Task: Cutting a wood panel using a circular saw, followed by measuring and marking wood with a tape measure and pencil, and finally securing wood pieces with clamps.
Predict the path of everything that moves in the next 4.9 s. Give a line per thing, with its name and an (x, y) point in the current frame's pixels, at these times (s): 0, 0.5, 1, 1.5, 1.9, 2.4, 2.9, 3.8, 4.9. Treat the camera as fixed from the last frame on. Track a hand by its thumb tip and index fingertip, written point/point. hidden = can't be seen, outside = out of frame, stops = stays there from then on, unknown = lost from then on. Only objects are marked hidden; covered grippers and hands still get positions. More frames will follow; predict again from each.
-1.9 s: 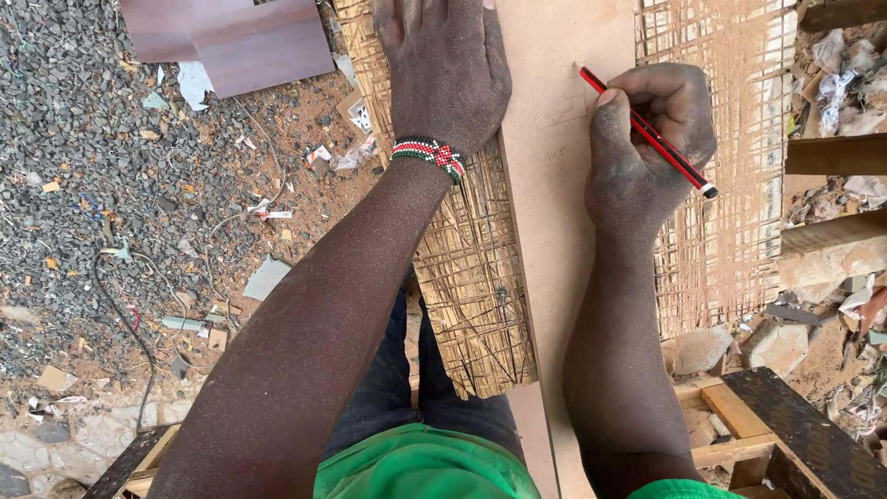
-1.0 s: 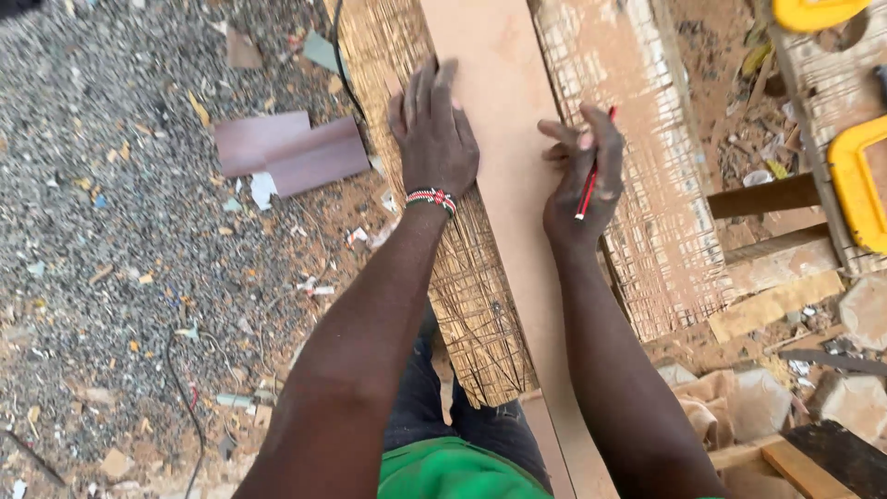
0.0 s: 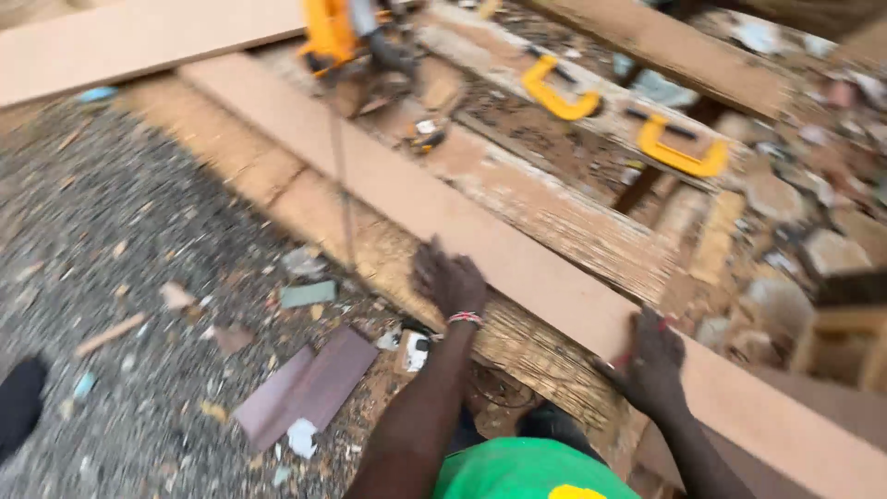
red and black pencil: (640, 344) (684, 486) outside outside outside outside outside outside (829, 334)
wide rectangular wood panel: (818, 416) (818, 416) (818, 416) (820, 462) (809, 453) (727, 433) (670, 484) outside (631, 272)
left hand: (454, 260)/(432, 238) (446, 286)/(430, 254) (454, 297)/(436, 272) outside/(443, 491) outside outside outside outside (601, 378)/(582, 376)
right hand: (592, 364)/(633, 316) (656, 466)/(689, 452) outside outside outside (762, 460)/(757, 459) outside outside (780, 350)/(793, 367)

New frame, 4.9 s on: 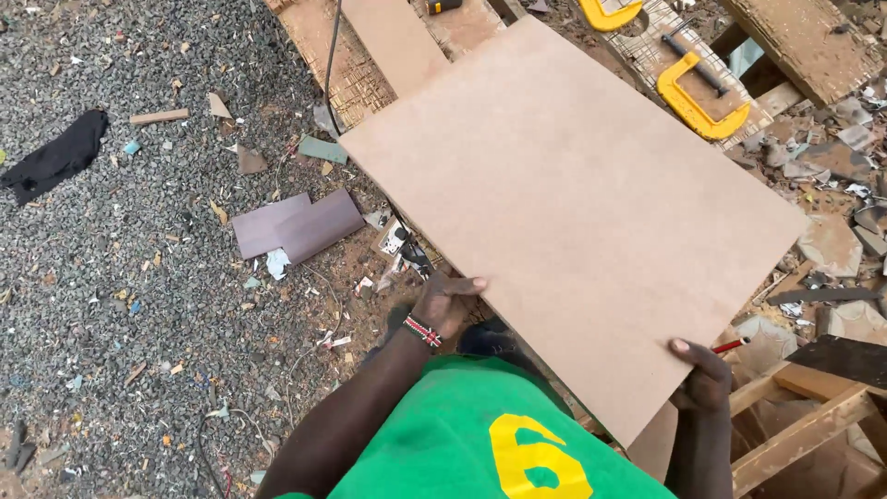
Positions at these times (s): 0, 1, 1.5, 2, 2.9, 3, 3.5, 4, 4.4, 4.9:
red and black pencil: (726, 347) (625, 359) (614, 337) (618, 331) (525, 297) (488, 312) (462, 286) (534, 221) (698, 160) (679, 170)
wide rectangular wood panel: (575, 215) (529, 189) (530, 204) (541, 199) (530, 230) stops
yellow and black tape measure: (443, 4) (443, 4) (443, 4) outside (449, 325) (463, 329) (439, 324) (421, 335) (401, 365) (397, 383)
left hand: (482, 282)/(467, 274) (434, 276)/(444, 272) (434, 40)/(441, 49) outside (469, 320)/(456, 297) (486, 346)/(468, 320) (441, 300)/(455, 298) (437, 315)/(439, 307) (432, 335)/(419, 341) (446, 339)/(442, 339)
right hand: (673, 343)/(675, 361) (602, 369)/(618, 371) (591, 339)/(596, 360) (591, 329)/(606, 362) (499, 299)/(505, 310) (476, 316)/(481, 312) (446, 300)/(449, 298) (534, 232)/(531, 233) (696, 167)/(695, 175) (674, 179)/(671, 184)

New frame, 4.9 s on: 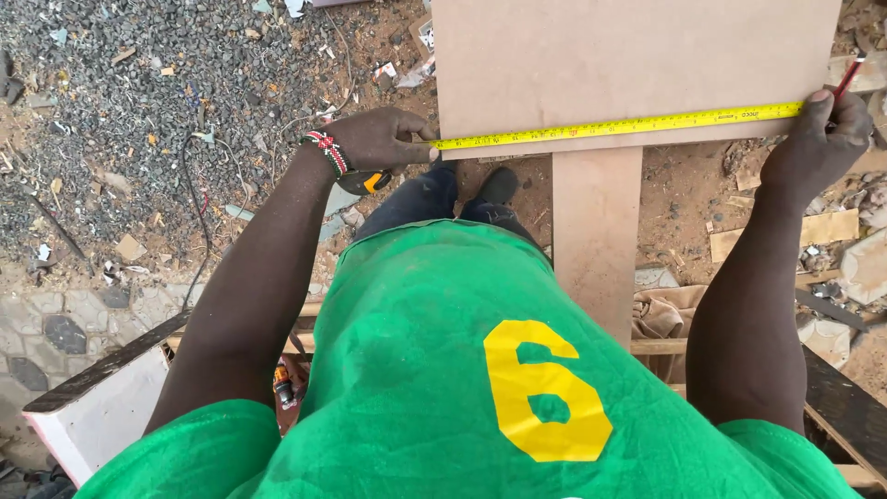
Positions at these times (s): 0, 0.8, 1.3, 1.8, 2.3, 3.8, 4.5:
red and black pencil: (844, 83) (834, 141) (733, 138) (524, 157) (511, 161) (566, 152) (555, 144)
left hand: (436, 154)/(433, 154) (440, 146)/(439, 160) (448, 142)/(442, 155) (441, 140)/(429, 152) (457, 148)/(431, 155) (444, 137)/(442, 157) (446, 141)/(439, 163)
right hand: (826, 94)/(816, 99) (876, 124)/(836, 100) (682, 111)/(676, 112) (479, 143)/(487, 141) (471, 145)/(479, 147) (515, 139)/(518, 136) (513, 145)/(500, 136)

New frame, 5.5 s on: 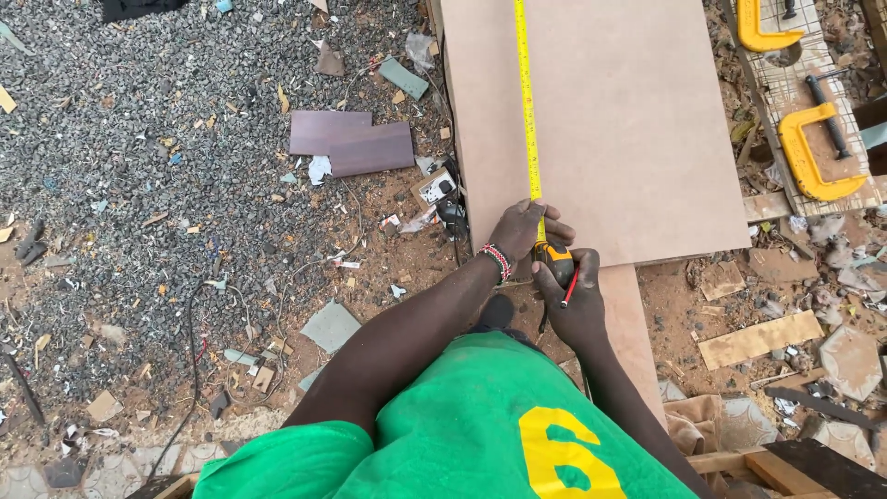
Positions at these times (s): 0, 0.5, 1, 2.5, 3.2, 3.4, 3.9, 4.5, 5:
red and black pencil: (571, 284) (567, 277) (578, 310) (566, 315) (580, 277) stops
yellow and black tape measure: (554, 263) (553, 255) (560, 278) (542, 290) (454, 286) (434, 282) (403, 284) (425, 277) (418, 279)
left hand: (543, 203)/(560, 216) (534, 191)/(551, 203) (555, 236)/(562, 247) (547, 257)/(548, 268) (474, 272)/(473, 282) (461, 277)/(454, 284) (437, 283)/(439, 270) (460, 266)/(460, 260) (455, 276)/(447, 284)
right hand: (540, 264)/(563, 263) (538, 254)/(561, 254) (548, 280)/(569, 281) (524, 303)/(553, 282) (554, 259)/(563, 245) (556, 257)/(567, 244) (550, 257)/(565, 243) stops

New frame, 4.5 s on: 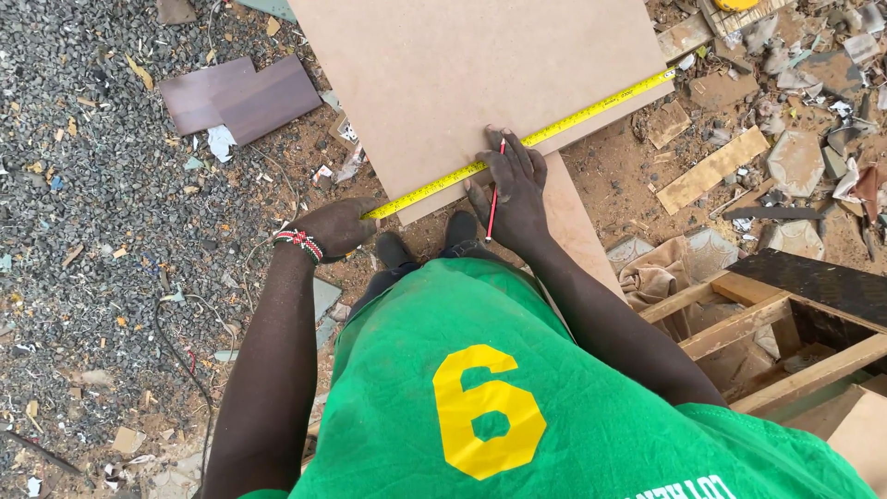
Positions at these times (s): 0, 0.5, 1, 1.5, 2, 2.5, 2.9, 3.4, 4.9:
red and black pencil: (495, 191) (499, 193) (499, 196) (496, 193) (508, 199) (476, 194) stops
yellow and black tape measure: (346, 244) (337, 251) (350, 262) (350, 257) (353, 259) (360, 261) (371, 262) (381, 262) (383, 260)
left hand: (381, 219)/(383, 208) (375, 234)/(373, 244) (387, 234)/(399, 224) (405, 213)/(397, 233) (403, 216)/(399, 232) (402, 214)/(397, 230) (412, 216)/(407, 234) (420, 214)/(417, 232) (420, 214)/(420, 231)
right hand: (466, 182)/(477, 161) (468, 186)/(478, 165) (467, 188)/(479, 173) (464, 188)/(478, 172) (475, 169)/(458, 161) (431, 202)/(437, 195) (434, 211)/(435, 208) stops

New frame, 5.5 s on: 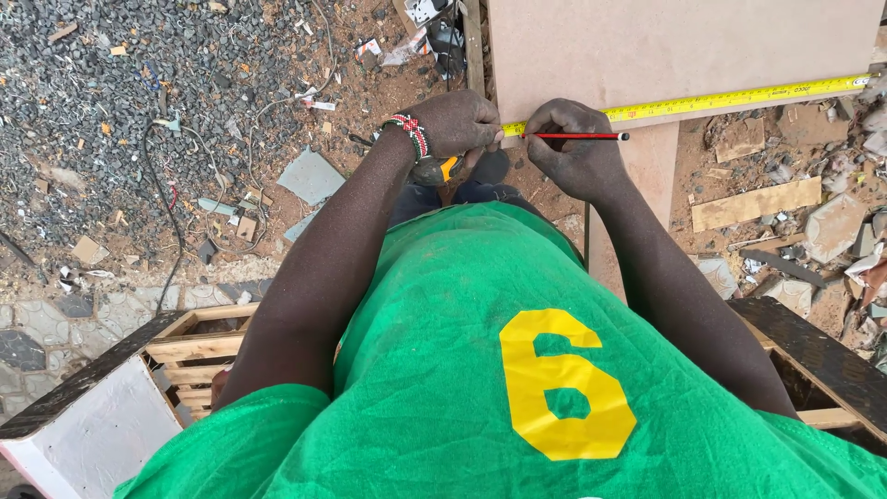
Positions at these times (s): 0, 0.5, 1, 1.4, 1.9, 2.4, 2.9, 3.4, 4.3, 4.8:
red and black pencil: (575, 136) (627, 110) (637, 115) (646, 59) (590, 84) (588, 89) stops
left hand: (501, 134)/(489, 154) (496, 132)/(494, 151) (502, 129)/(489, 146) (501, 131)/(490, 149) (496, 136)/(488, 153) (494, 140)/(489, 157) (493, 140)/(490, 158) (493, 136)/(493, 154) (495, 135)/(493, 156) (465, 156)/(469, 155)
right hand: (527, 137)/(529, 136) (565, 122)/(570, 118) (602, 75)/(581, 72) (618, 67)/(672, 8) (595, 109)/(599, 77) (588, 113)/(597, 75) (575, 117)/(590, 70) (574, 118)/(589, 72) (566, 113)/(590, 78) (569, 117)/(591, 79)

